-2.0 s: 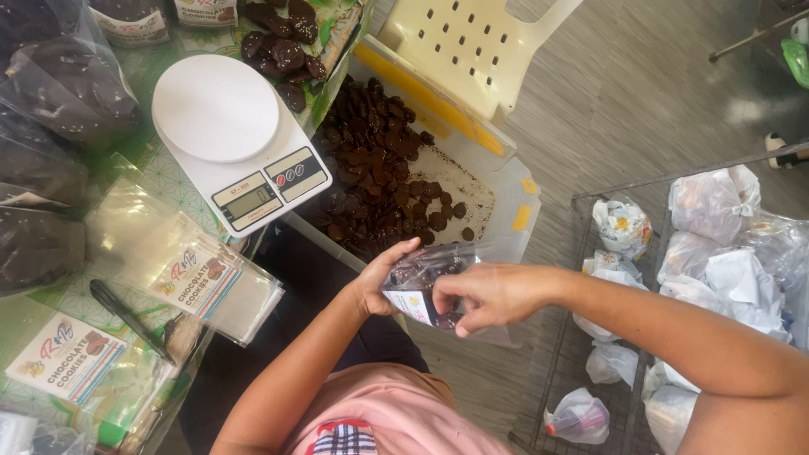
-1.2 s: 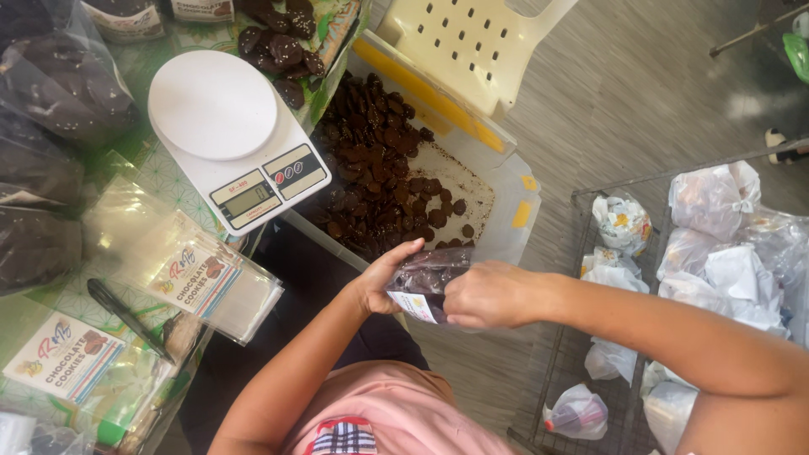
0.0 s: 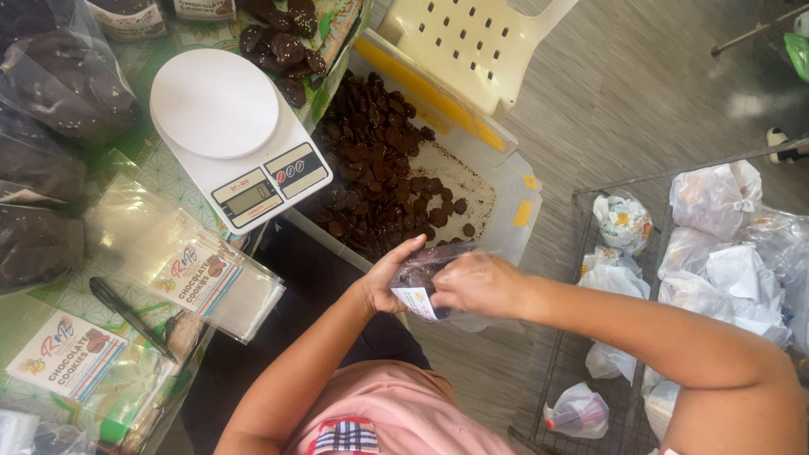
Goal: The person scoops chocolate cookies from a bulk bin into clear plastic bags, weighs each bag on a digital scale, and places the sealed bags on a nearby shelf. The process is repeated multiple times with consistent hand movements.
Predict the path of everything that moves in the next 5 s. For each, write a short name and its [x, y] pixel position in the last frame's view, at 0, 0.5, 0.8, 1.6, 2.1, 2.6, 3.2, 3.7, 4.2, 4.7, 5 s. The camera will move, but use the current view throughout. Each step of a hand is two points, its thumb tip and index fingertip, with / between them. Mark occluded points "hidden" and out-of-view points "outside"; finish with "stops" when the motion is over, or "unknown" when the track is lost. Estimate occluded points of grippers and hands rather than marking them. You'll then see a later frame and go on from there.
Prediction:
clear labeled bag of chocolate cookies: [430, 281] [417, 281] [398, 269] [363, 275] [377, 248] [381, 249] [389, 251] [393, 256] [402, 266] [392, 259] [384, 244]
chocolate cookie with sprinkles: hidden hidden hidden hidden [460, 211] [413, 240] hidden hidden hidden hidden hidden
left hand: [419, 235]/[452, 260] [361, 217]/[436, 234] [348, 214]/[421, 226] [315, 237]/[375, 227] [323, 224]/[369, 217] [329, 223]/[378, 218] [339, 229]/[385, 210] [356, 223]/[401, 232] [372, 226]/[411, 242] [357, 226]/[409, 239] [301, 216]/[380, 215]
right hand: [430, 304]/[447, 293] [465, 319]/[468, 311] [466, 312]/[467, 303] [393, 249]/[393, 237] [450, 209]/[450, 196] [414, 231]/[415, 206] [418, 284]/[429, 274] [421, 272]/[430, 261] [447, 253]/[439, 242] [438, 303]/[428, 261] [422, 291]/[434, 278]

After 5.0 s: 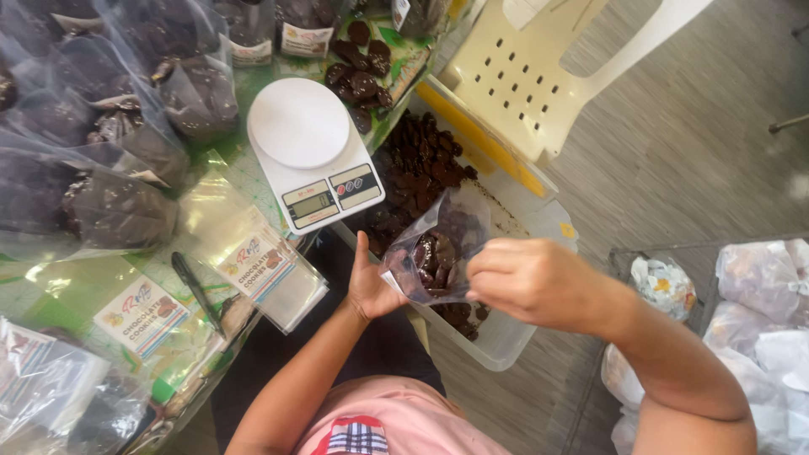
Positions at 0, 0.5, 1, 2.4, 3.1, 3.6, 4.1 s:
clear labeled bag of chocolate cookies: [432, 259] [364, 189] [293, 78] [304, 88] [297, 98] [301, 92] [311, 87]
left hand: [357, 229]/[429, 236] [393, 259]/[395, 243] [374, 242]/[382, 234] [366, 238]/[380, 232] stops
right hand: [468, 301]/[480, 290] [397, 170]/[415, 158] [326, 117]/[336, 74] [333, 103]/[333, 92] [319, 79]/[324, 62] [336, 78]/[329, 61] [343, 64]/[346, 64]

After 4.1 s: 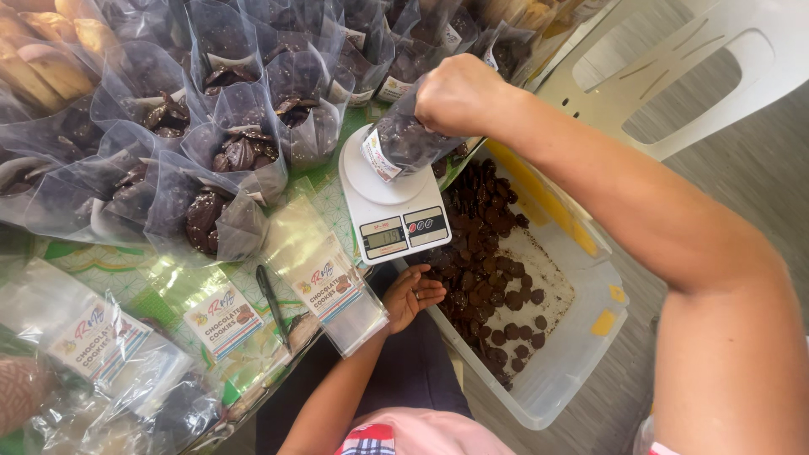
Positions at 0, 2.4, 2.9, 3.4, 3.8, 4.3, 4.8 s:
clear labeled bag of chocolate cookies: [407, 136] outside outside outside stops
empty clear labeled cookie bag: [329, 287] [329, 287] [329, 287] [329, 287] [334, 279] [468, 354] [474, 368]
left hand: [414, 274]/[427, 268] [409, 274]/[427, 268] [414, 276]/[428, 269] [437, 353]/[439, 322] [350, 295]/[316, 248] [496, 409]/[487, 358] [472, 318]/[471, 352]
right hand: [435, 118]/[437, 119] outside unknown

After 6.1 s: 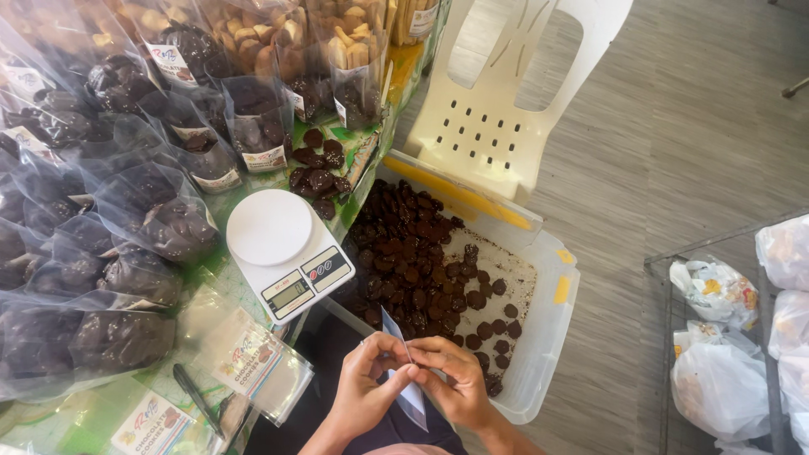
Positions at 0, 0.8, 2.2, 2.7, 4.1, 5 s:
empty clear labeled cookie bag: [403, 370] [427, 384] [445, 380] [433, 411] [393, 313] [389, 310]
left hand: [413, 367]/[405, 355] [411, 370]/[405, 364] [418, 386]/[433, 314] [427, 378]/[424, 326] [346, 295]/[382, 285] [347, 291]/[383, 281]
right hand: [415, 373]/[410, 353] [447, 354]/[445, 356] [411, 383]/[406, 362] [402, 380]/[390, 395] [421, 249]/[418, 229] [442, 293]/[444, 282]

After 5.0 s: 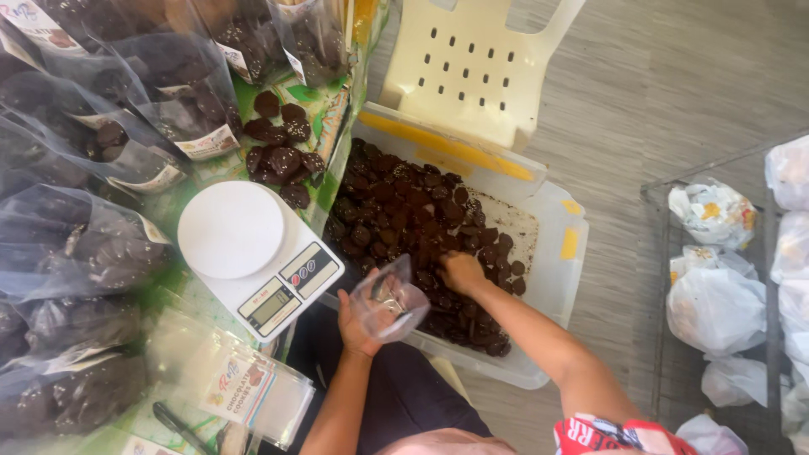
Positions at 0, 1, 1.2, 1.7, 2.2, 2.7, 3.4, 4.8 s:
empty clear labeled cookie bag: [388, 303] [390, 288] [390, 288] [388, 288] [386, 286] [390, 288] [445, 317] [445, 317]
handful of chocolate cookies: hidden hidden hidden hidden hidden hidden [426, 262] [406, 209]
left hand: [338, 290]/[378, 271] [351, 271]/[396, 255] [352, 271]/[396, 257] [352, 272]/[397, 258] [350, 272]/[394, 257] [356, 271]/[401, 261] [420, 278]/[419, 280] [409, 278]/[415, 275]
right hand: [440, 267]/[441, 254] [439, 285]/[453, 257] [439, 287]/[452, 263] [465, 262]/[467, 252] [444, 264]/[447, 256] [444, 261]/[444, 249] [433, 268]/[429, 256] [396, 223]/[404, 199]

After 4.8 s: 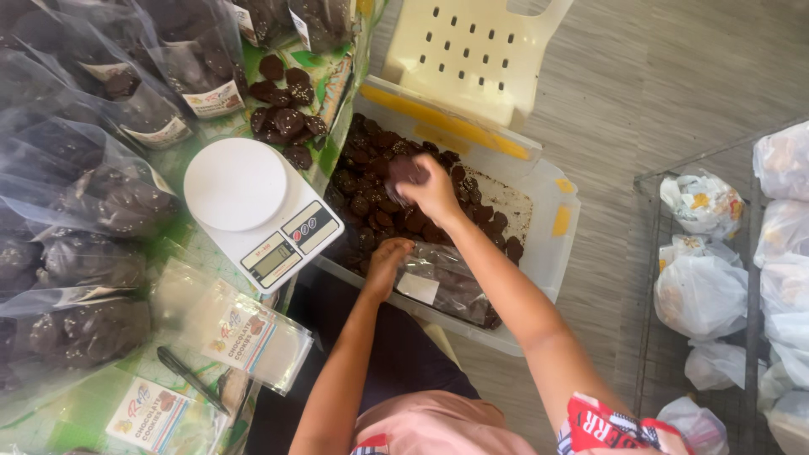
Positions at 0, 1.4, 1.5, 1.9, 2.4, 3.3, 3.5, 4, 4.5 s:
empty clear labeled cookie bag: [440, 283] [440, 283] [440, 283] [439, 290] [438, 247] [462, 342] [462, 316] [420, 247] [387, 245]
handful of chocolate cookies: [406, 176] [433, 227] [443, 213] [422, 234] hidden hidden hidden hidden hidden
left hand: [406, 247]/[411, 245] [409, 247]/[410, 243] [410, 247]/[411, 244] [408, 241]/[412, 238] [376, 229]/[403, 233] [458, 302]/[465, 276] [454, 302]/[458, 270] [363, 235]/[390, 226] [343, 229]/[380, 215]
right hand: [395, 189]/[404, 166] [432, 227]/[429, 212] [438, 212]/[436, 196] [415, 244]/[420, 221] [492, 237]/[485, 234] [423, 339]/[421, 329] [429, 312]/[424, 304] [504, 212]/[489, 212] [388, 233]/[398, 196]

